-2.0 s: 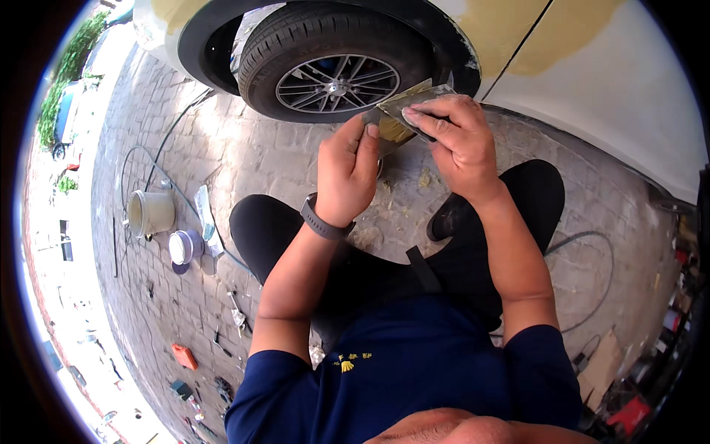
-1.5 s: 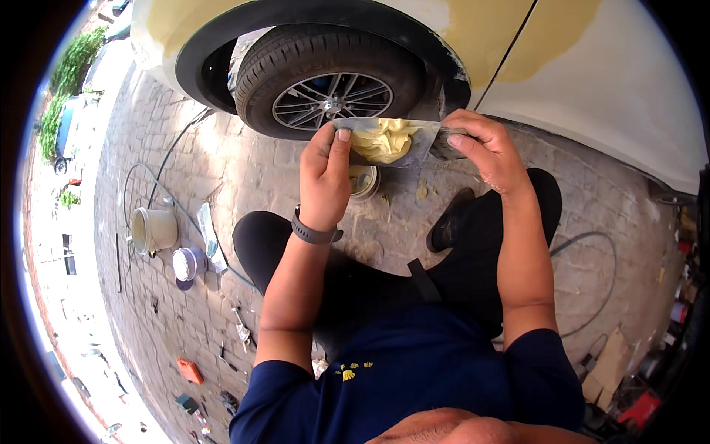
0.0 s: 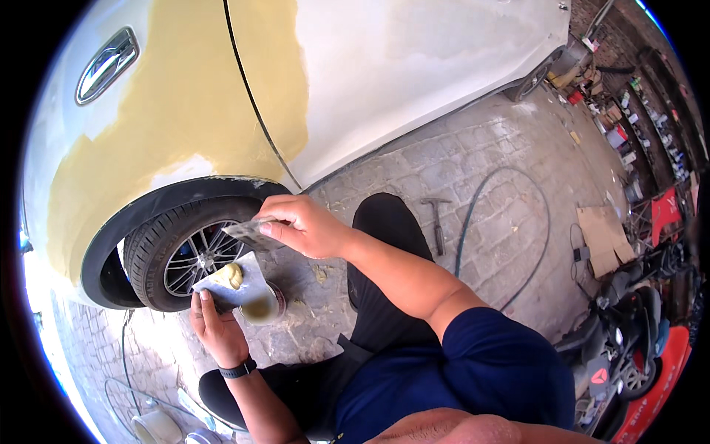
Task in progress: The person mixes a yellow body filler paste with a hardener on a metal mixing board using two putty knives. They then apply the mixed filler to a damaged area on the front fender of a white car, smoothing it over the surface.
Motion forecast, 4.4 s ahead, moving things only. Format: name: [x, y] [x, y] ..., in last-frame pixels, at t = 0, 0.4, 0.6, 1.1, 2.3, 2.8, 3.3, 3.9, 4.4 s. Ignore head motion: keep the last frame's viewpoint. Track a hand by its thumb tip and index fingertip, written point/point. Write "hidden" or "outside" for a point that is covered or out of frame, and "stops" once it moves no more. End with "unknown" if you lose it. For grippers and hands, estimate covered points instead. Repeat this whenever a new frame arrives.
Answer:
long metal putty blade (mixing board): [231, 282] [210, 267] [228, 264] [265, 279] [214, 269] [222, 272] [225, 270] [237, 275] [217, 272]
short wide metal putty spreader: [253, 233] [265, 227] [264, 233] [265, 214] [238, 272] [241, 253] [239, 256] [247, 249] [268, 231]
left hand: [203, 293]/[210, 283] [192, 297]/[197, 287] [219, 290]/[224, 278] [239, 287]/[247, 291] [207, 292]/[218, 283] [212, 291]/[219, 282] [219, 292]/[221, 281] [220, 286]/[229, 284] [198, 290]/[210, 279]
right hand: [267, 230]/[261, 230] [267, 215]/[261, 215] [266, 220]/[257, 216] [270, 222]/[258, 214] [263, 276]/[235, 285] [259, 268]/[236, 271] [266, 261]/[235, 266] [268, 251]/[247, 252] [272, 222]/[262, 217]

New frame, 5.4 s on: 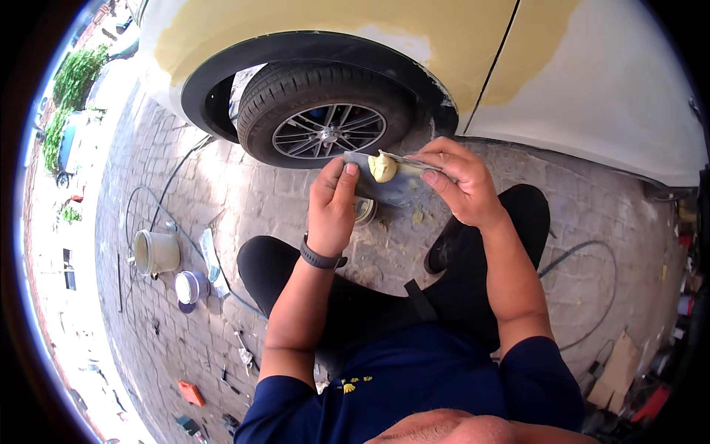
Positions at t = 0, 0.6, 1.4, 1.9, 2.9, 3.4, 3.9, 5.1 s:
long metal putty blade (mixing board): [386, 182] [385, 173] [365, 146] [398, 177] [358, 143] [365, 150] [371, 149] [376, 163]
short wide metal putty spreader: [410, 164] [411, 151] [446, 143] [425, 137] [386, 169] [404, 151] [395, 162] [432, 149]
left hand: [352, 165]/[364, 173] [384, 184]/[390, 161] [334, 159]/[350, 157] [391, 195]/[396, 181] [334, 161]/[349, 160] [341, 162]/[353, 168] [350, 164]/[361, 163] [348, 170]/[363, 163]
right hand: [427, 172]/[419, 163] [421, 150]/[412, 144] [457, 133]/[449, 132] [437, 142]/[428, 131] [398, 188]/[376, 177] [410, 178]/[389, 164] [411, 177]/[392, 165] [441, 138]/[435, 135]

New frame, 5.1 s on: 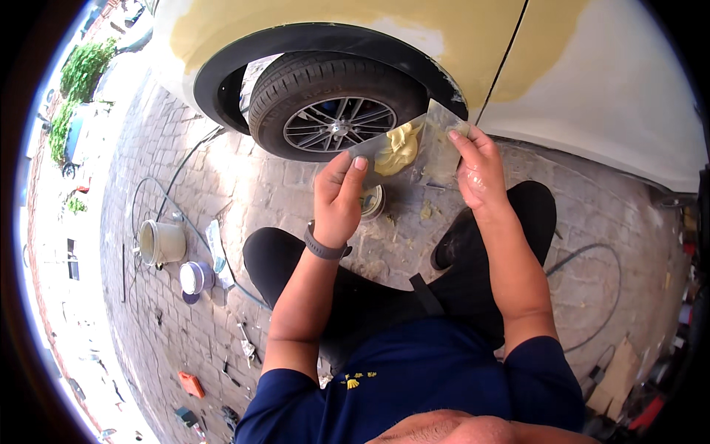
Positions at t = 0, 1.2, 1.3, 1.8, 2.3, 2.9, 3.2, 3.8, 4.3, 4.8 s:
long metal putty blade (mixing board): [388, 153] [292, 131] [288, 126] [175, 102] hidden hidden hidden hidden [97, 46] [103, 45]
short wide metal putty spreader: [444, 142] [381, 186] [376, 209] [317, 193] hidden hidden hidden hidden hidden [78, 78]
left hand: [361, 159]/[376, 153] [244, 129]/[264, 113] [248, 116]/[270, 108] [150, 125]/[167, 116] unknown
right hand: [453, 132]/[447, 129] [397, 186]/[391, 181] [392, 200]/[388, 197] [323, 182]/[319, 177] unknown

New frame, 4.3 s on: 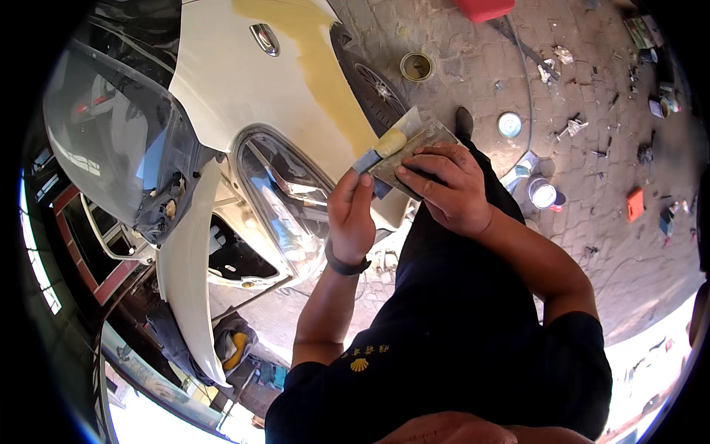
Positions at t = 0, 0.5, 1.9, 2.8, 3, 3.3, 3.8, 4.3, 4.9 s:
long metal putty blade (mixing board): [387, 144] [386, 136] [260, 18] [274, 22] [268, 25] [278, 25] [334, 40] [259, 35] [262, 44]
short wide metal putty spreader: [413, 159] [413, 157] [376, 173] [380, 132] [373, 139] [358, 167] [361, 41] [386, 128] [373, 119]
left hand: [363, 177]/[375, 170] [356, 161]/[366, 147] [236, 40]/[237, 24] [232, 53]/[253, 27] [227, 57]/[248, 30] [241, 44]/[253, 27] [307, 51]/[318, 44] [219, 67]/[227, 48] [216, 74]/[224, 54]
right hand: [422, 187]/[405, 172] [422, 181]/[405, 168] [378, 182]/[374, 169] [384, 136]/[380, 132] [374, 147]/[371, 139] [362, 173]/[356, 163] [380, 61]/[358, 38] [388, 122]/[384, 122] [375, 121]/[373, 119]

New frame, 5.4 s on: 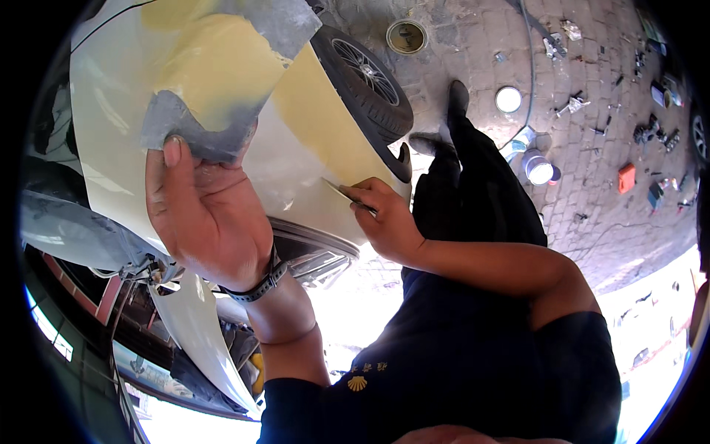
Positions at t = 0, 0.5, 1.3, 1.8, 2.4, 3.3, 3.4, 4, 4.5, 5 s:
long metal putty blade (mixing board): [222, 69] [285, 64] [196, 96] [205, 85] [193, 88] [231, 81] [242, 75] [169, 139] [117, 122] [125, 110]
short wide metal putty spreader: [348, 196] [329, 81] [370, 124] [335, 153] [357, 97] [364, 61] [354, 28] [367, 91] [349, 85] [283, 114]
left hand: [163, 154]/[171, 103] [242, 125]/[251, 87] [147, 188]/[142, 142] [151, 180]/[145, 136] [146, 181]/[143, 134] [183, 147]/[191, 108] [199, 134]/[210, 99] [138, 225]/[127, 189] [91, 187]/[90, 158] [97, 181]/[94, 155]
right hand: [359, 203]/[348, 185] [368, 114]/[318, 94] [373, 117]/[366, 115] [340, 168]/[333, 151] [356, 91]/[346, 84] [379, 84]/[358, 60] [381, 58]/[346, 23] [366, 80]/[356, 82] [343, 75]/[334, 77] [288, 126]/[283, 111]

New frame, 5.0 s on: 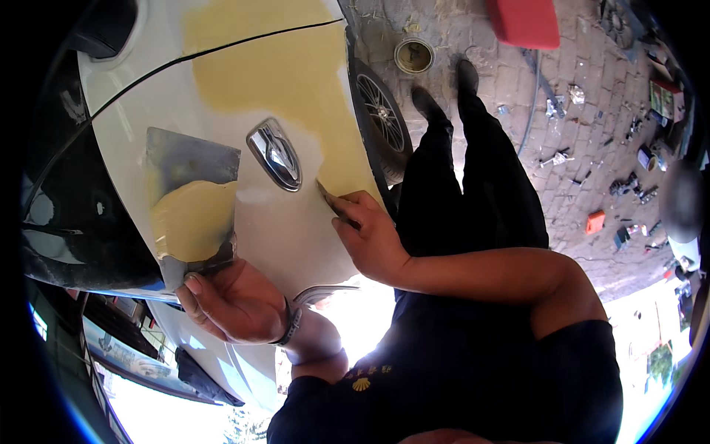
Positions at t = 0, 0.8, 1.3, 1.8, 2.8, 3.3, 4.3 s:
long metal putty blade (mixing board): [193, 205] [214, 216] [249, 181] [281, 163] [210, 232] [203, 225] [214, 230]
short wide metal putty spreader: [335, 203] [364, 126] [341, 173] [311, 194] [346, 100] [372, 111] [305, 115]
left hand: [185, 287]/[166, 255] [195, 292]/[171, 257] [218, 254]/[208, 219] [245, 228]/[254, 202] [195, 293]/[176, 263] [195, 291]/[174, 262] [193, 288]/[174, 257]
right hand: [341, 218]/[334, 198] [356, 117]/[346, 112] [355, 175]/[342, 156] [339, 216]/[300, 201] [341, 101]/[333, 101] [369, 102]/[358, 102] [313, 124]/[307, 108]

